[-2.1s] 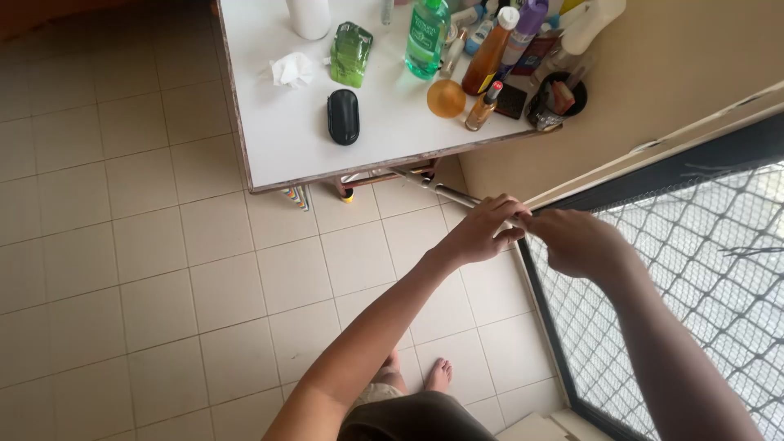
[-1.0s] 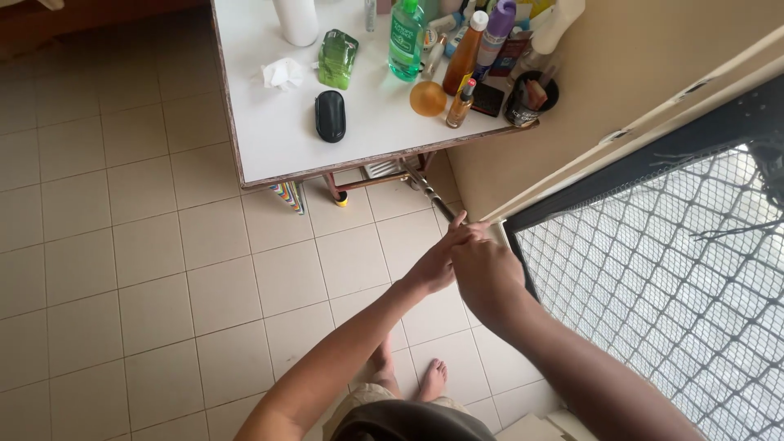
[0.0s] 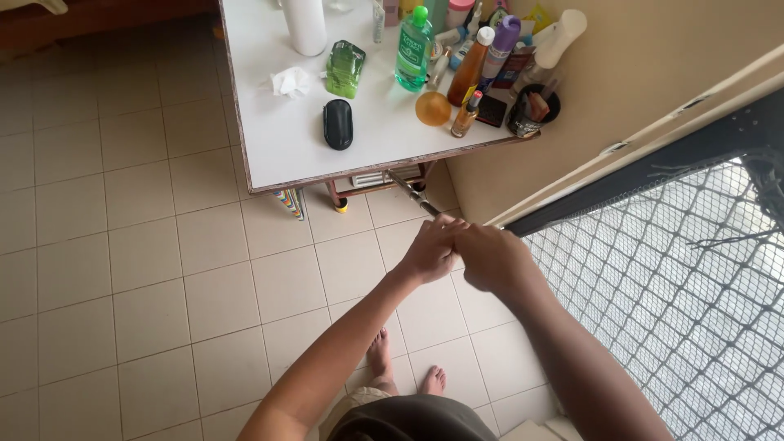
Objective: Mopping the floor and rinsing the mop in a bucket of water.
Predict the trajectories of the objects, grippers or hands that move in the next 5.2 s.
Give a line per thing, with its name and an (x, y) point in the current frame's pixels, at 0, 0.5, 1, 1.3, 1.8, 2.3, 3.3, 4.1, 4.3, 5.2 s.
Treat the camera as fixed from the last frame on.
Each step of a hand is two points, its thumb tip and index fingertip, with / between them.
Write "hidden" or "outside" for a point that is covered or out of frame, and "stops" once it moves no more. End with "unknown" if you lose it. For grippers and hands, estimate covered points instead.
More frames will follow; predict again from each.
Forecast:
flat mop with white head and metal handle: (423, 202) (412, 189) (406, 199) (398, 183) (391, 190) (402, 189) (426, 199) (506, 226) (518, 241) (495, 295)
left hand: (461, 247)/(468, 226) (426, 229)/(438, 222) (452, 242)/(460, 226) (422, 224)/(436, 206) (417, 229)/(428, 221) (447, 221)/(455, 213) (423, 203)/(437, 209) (527, 227)/(541, 234) (553, 246)/(565, 255) (512, 285)/(516, 289)
right hand: (485, 261)/(469, 255) (441, 253)/(436, 239) (478, 252)/(451, 244) (450, 231)/(428, 222) (437, 247)/(423, 235) (475, 229)/(447, 225) (502, 258)/(477, 223) (735, 337)/(685, 303) (780, 370)/(740, 329) (656, 384)/(615, 351)

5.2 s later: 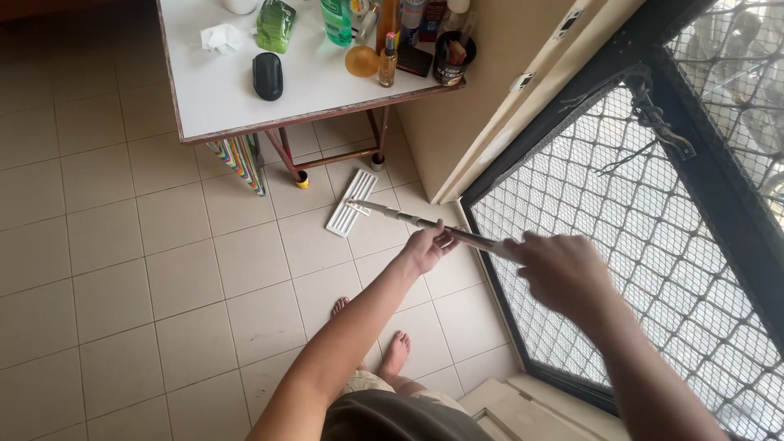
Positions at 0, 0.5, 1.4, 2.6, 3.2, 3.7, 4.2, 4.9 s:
flat mop with white head and metal handle: (414, 220) (389, 211) (377, 201) (366, 218) (376, 225) (395, 209) (386, 190) (473, 234)
left hand: (442, 222)/(445, 225) (420, 224)/(419, 225) (403, 223)/(401, 226) (405, 226)/(405, 226) (421, 225)/(423, 228) (441, 217)/(443, 220) (420, 207)/(420, 210) (504, 249)/(502, 252)
right hand: (533, 267)/(503, 246) (460, 280)/(461, 284) (427, 275)/(425, 259) (449, 263)/(452, 265) (478, 256)/(467, 254) (497, 252)/(485, 240) (453, 247)/(452, 241) (590, 305)/(567, 267)

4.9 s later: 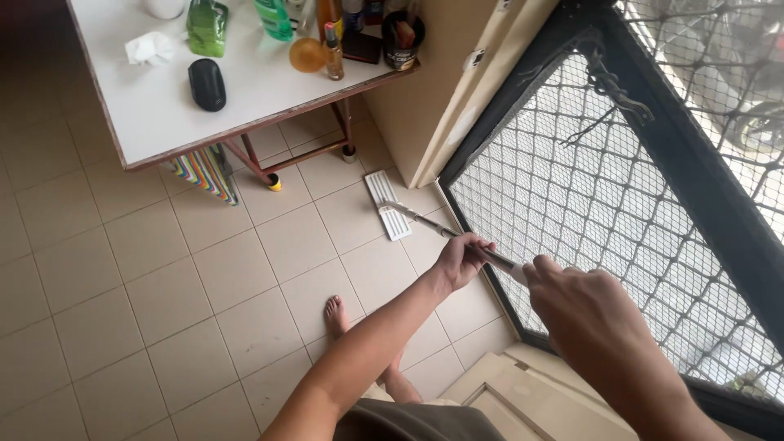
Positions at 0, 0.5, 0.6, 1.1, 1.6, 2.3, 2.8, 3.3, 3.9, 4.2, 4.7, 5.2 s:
flat mop with white head and metal handle: (441, 230) (459, 219) (458, 208) (434, 186) (427, 143) (419, 195) (319, 230) (255, 268) (224, 307) (221, 356) (183, 365) (133, 391)
left hand: (478, 237)/(477, 240) (484, 235)/(481, 237) (478, 227)/(474, 228) (457, 213)/(451, 215) (449, 164)/(456, 154) (461, 182)/(461, 194) (368, 218)/(368, 221) (335, 254)/(327, 257) (313, 305)/(306, 304) (323, 354)/(314, 345) (267, 369)/(260, 365) (226, 390)/(223, 391)
right hand: (558, 298)/(533, 261) (560, 298)/(568, 295) (549, 289)/(555, 293) (504, 271)/(508, 260) (504, 209)/(509, 210) (563, 191)/(564, 197) (426, 231)/(434, 227) (329, 312)/(342, 315) (258, 417)/(279, 418) outside outside outside

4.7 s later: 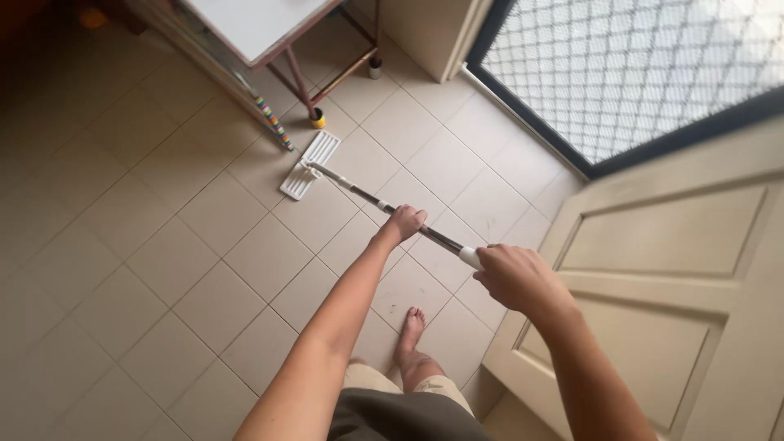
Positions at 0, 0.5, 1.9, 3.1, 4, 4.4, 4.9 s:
flat mop with white head and metal handle: (382, 206) (352, 240) (453, 426) outside (474, 341) outside (386, 375)
left hand: (426, 222)/(418, 220) (398, 253)/(396, 255) outside outside (443, 396)/(452, 388) outside (388, 422)/(389, 418)
right hand: (479, 274)/(490, 270) (415, 351)/(428, 350) outside outside outside outside outside

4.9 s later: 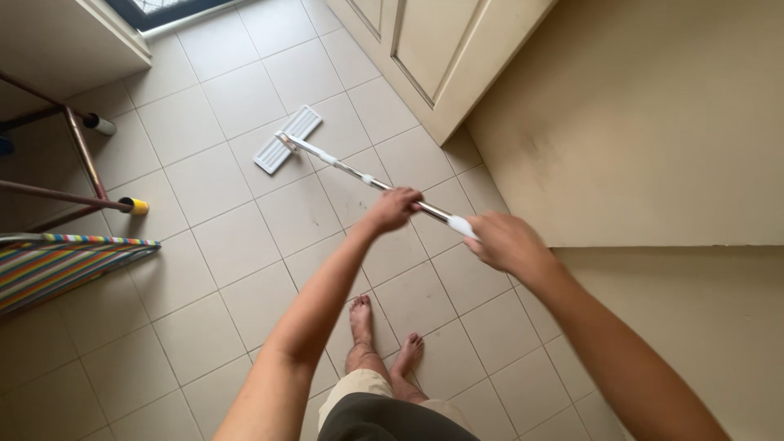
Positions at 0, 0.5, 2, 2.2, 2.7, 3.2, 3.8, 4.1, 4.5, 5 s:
flat mop with white head and metal handle: (368, 180) (322, 159) (253, 233) (272, 232) (488, 220) (569, 235) (447, 128) (432, 114) (523, 180) (627, 224)
left hand: (420, 205)/(418, 204) (366, 194)/(364, 176) (328, 226)/(323, 224) (355, 228)/(347, 226) (569, 249)/(561, 245) (648, 272)/(631, 267) (476, 173)/(483, 160) (465, 163)/(465, 148) (562, 214)/(571, 206) (668, 205)/(669, 205)
right hand: (468, 241)/(477, 234) (394, 220)/(402, 214) (368, 235)/(373, 228) (394, 238)/(394, 230) (643, 294)/(648, 283) (742, 326)/(735, 307) (512, 194)/(522, 188) (489, 181)/(498, 178) (643, 248)/(649, 251) outside

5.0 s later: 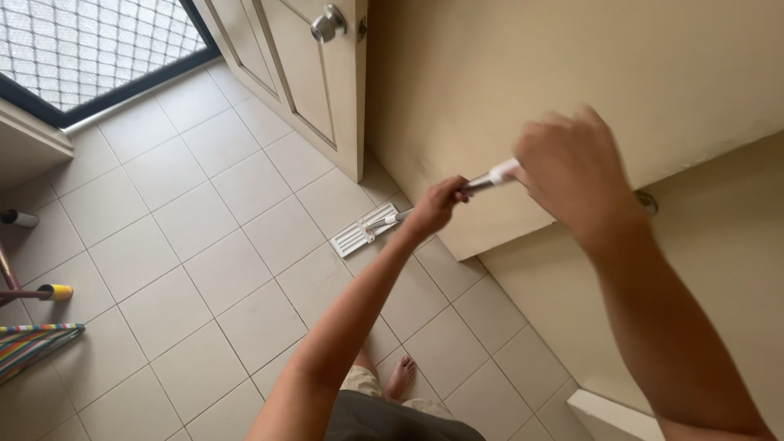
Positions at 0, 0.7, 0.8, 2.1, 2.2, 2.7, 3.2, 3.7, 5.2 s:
flat mop with white head and metal handle: (410, 212) (393, 89) (393, 81) (311, 81) (320, 86) (300, 53) (319, 65) (409, 165) (329, 68)
cream paneled door with silver knob: (300, 67) outside outside outside (143, 0) (98, 25) (81, 44) (108, 62) (108, 62)
left hand: (466, 192)/(469, 191) (377, 27)/outside (381, 10)/outside (195, 85)/(196, 32) (186, 91)/(168, 42) (83, 88)/(46, 51) (123, 116)/(88, 87) (413, 165)/(416, 165) (357, 92)/(365, 96)
right hand: (510, 170)/(537, 165) outside outside outside outside outside outside (441, 152)/(455, 152) (385, 96)/(384, 82)

